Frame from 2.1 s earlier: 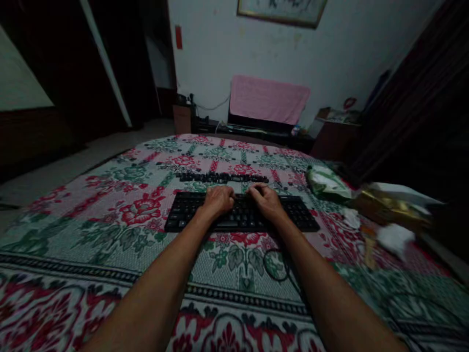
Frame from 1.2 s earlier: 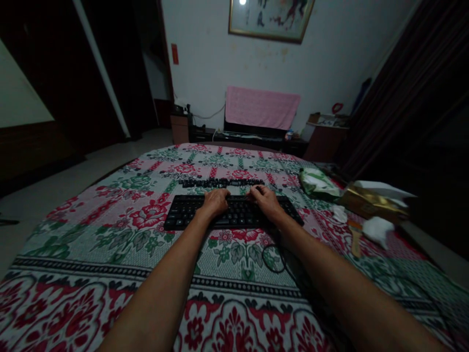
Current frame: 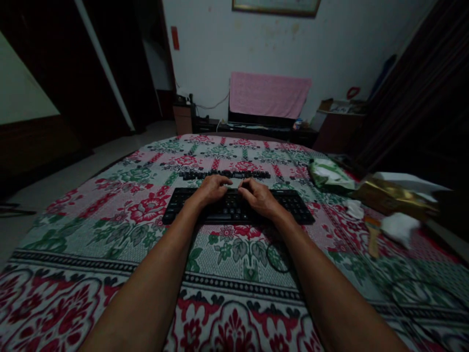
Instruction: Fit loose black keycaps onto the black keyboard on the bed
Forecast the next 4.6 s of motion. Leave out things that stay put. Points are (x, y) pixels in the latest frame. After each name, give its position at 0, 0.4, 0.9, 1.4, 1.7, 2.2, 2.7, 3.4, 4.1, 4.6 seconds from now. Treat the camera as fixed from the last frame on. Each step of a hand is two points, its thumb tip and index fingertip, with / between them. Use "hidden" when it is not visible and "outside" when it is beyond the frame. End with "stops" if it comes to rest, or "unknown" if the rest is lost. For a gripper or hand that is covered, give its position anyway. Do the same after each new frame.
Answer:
wire keycap puller: (228, 186) (231, 185) (235, 183) (235, 184) (235, 185) (234, 183) (237, 184) (231, 174) (231, 173) (210, 169)
black keycap: hidden hidden hidden hidden hidden hidden hidden hidden (243, 187) (238, 177)
left hand: (224, 188)/(231, 184) (237, 191)/(241, 185) (243, 187)/(244, 186) (248, 186)/(248, 186) (247, 187)/(245, 186) (240, 187)/(238, 190) (242, 189)/(240, 191) (236, 182)/(237, 187) (239, 177)/(240, 178) (217, 171)/(218, 171)
right hand: (241, 189)/(238, 188) (239, 190)/(236, 188) (242, 194)/(238, 194) (246, 193)/(240, 196) (244, 193)/(239, 196) (250, 189)/(245, 188) (251, 192)/(244, 191) (248, 196)/(241, 188) (246, 192)/(242, 186) (239, 180)/(237, 178)

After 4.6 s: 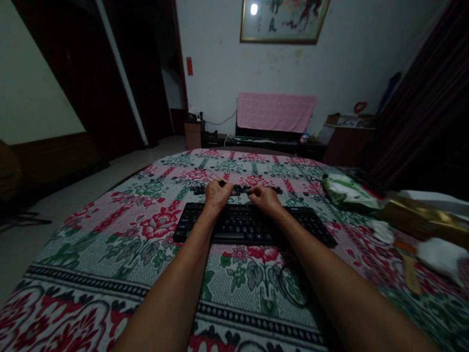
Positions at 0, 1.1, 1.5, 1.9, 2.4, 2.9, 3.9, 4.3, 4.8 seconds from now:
black keyboard: (253, 225) (253, 225) (253, 225) (251, 225) (244, 228) (246, 231) (242, 226) stops
wire keycap puller: (222, 184) (226, 185) (228, 186) (234, 192) (233, 199) (239, 192) (236, 199) (235, 194) (240, 199)
left hand: (229, 186)/(230, 186) (233, 187)/(234, 191) (236, 188)/(236, 189) (239, 196)/(240, 195) (235, 203)/(237, 202) (244, 206)/(244, 206) (241, 202)/(241, 202) (241, 201)/(240, 201) (243, 205)/(243, 209)
right hand: (250, 195)/(248, 193) (244, 195)/(244, 194) (247, 193)/(245, 191) (275, 199)/(274, 199) (283, 208)/(283, 211) (283, 212)/(282, 214) (277, 210)/(276, 214) stops

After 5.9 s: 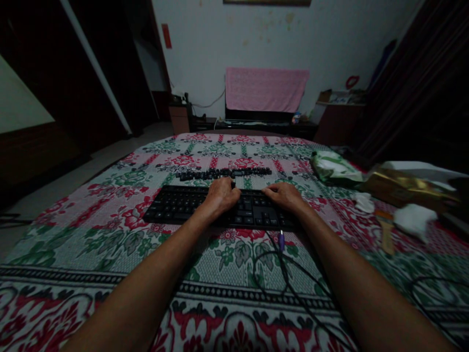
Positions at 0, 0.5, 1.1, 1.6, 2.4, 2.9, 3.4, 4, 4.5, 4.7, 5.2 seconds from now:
wire keycap puller: (232, 185) (228, 182) (222, 177) (224, 175) (210, 174) (213, 174) (214, 175) (222, 179) (225, 181) (227, 183) (233, 184)
black keycap: hidden hidden hidden (242, 189) (242, 178) (239, 177) (235, 177) hidden hidden hidden hidden
left hand: (234, 189)/(235, 192) (232, 188)/(233, 192) (234, 184)/(233, 186) (242, 176)/(237, 179) (223, 171)/(222, 175) (224, 172)/(223, 176) (226, 173)/(225, 177) (235, 182)/(232, 183) (238, 184)/(233, 189) (239, 187)/(236, 190) (241, 188)/(238, 194)
right hand: (264, 190)/(265, 193) (265, 190)/(264, 194) (248, 191)/(243, 188) (243, 193)/(241, 189) (242, 181)/(242, 179) (240, 179)/(242, 181) (237, 178)/(242, 181) (274, 184)/(274, 186) (276, 188)/(275, 189) (277, 188)/(275, 188) (259, 196)/(256, 195)

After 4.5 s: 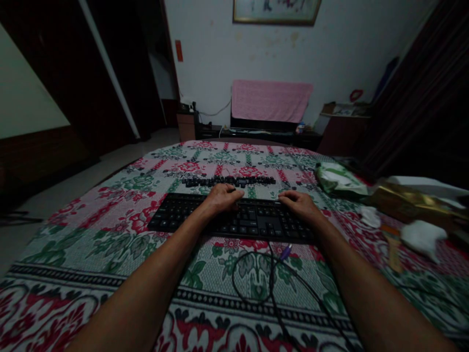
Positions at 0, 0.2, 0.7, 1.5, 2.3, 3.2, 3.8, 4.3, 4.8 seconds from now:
wire keycap puller: (230, 190) (232, 192) (237, 193) (240, 191) (234, 182) (232, 182) (225, 182) stops
black keycap: hidden hidden hidden hidden (248, 201) (252, 197) (249, 187) stops
left hand: (242, 193)/(237, 198) (244, 196)/(240, 199) (246, 197)/(242, 203) (244, 195)/(245, 199) (243, 186)/(246, 188) (243, 183)/(244, 184) (233, 182)/(234, 184) stops
right hand: (280, 198)/(279, 198) (281, 198)/(279, 198) (263, 205)/(260, 204) (262, 205)/(260, 203) (254, 204)/(248, 202) (256, 203)/(249, 196) (253, 188)/(247, 187) (252, 190)/(247, 186) (251, 187)/(246, 183)

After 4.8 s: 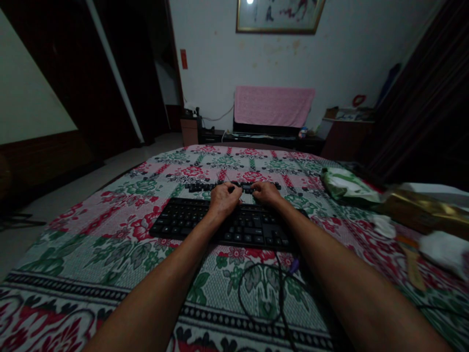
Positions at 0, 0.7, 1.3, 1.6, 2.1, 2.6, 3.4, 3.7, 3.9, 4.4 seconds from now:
wire keycap puller: (231, 190) (242, 196) (245, 198) (248, 199) (250, 204) (252, 207) (268, 205) (262, 203) (259, 201) (260, 200)
left hand: (239, 188)/(240, 191) (251, 200)/(250, 201) (255, 204)/(253, 207) (260, 205)/(256, 209) (261, 212)/(260, 214) (265, 215)/(264, 217) (271, 212)/(264, 218) (266, 209)/(262, 216) (263, 207)/(265, 210) (263, 205)/(261, 212)
right hand: (255, 193)/(251, 188) (275, 200)/(272, 199) (266, 210)/(263, 210) (265, 210)/(261, 209) (265, 210)/(262, 212) (264, 210)/(262, 212) (263, 211)/(262, 211) (265, 210)/(262, 210) (265, 209)/(259, 209) (263, 210)/(257, 210)

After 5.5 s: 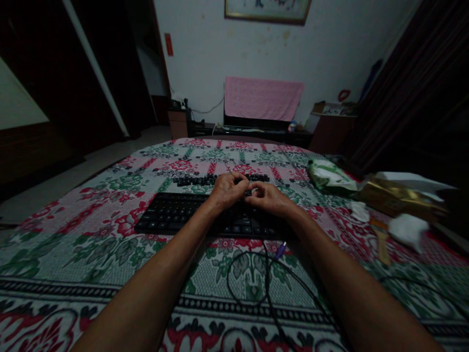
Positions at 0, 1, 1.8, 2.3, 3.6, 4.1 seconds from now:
wire keycap puller: (237, 181) (245, 187) (224, 178) (227, 178) (230, 183) (245, 187)
left hand: (247, 182)/(248, 185) (254, 190)/(253, 193) (233, 179)/(234, 182) (234, 179)/(234, 181) (239, 183)/(240, 185) (247, 194)/(251, 173)
right hand: (246, 201)/(246, 193) (252, 187)/(253, 185) (252, 189)/(252, 184) (249, 188)/(250, 187) (256, 184)/(255, 181) (249, 189)/(245, 183)

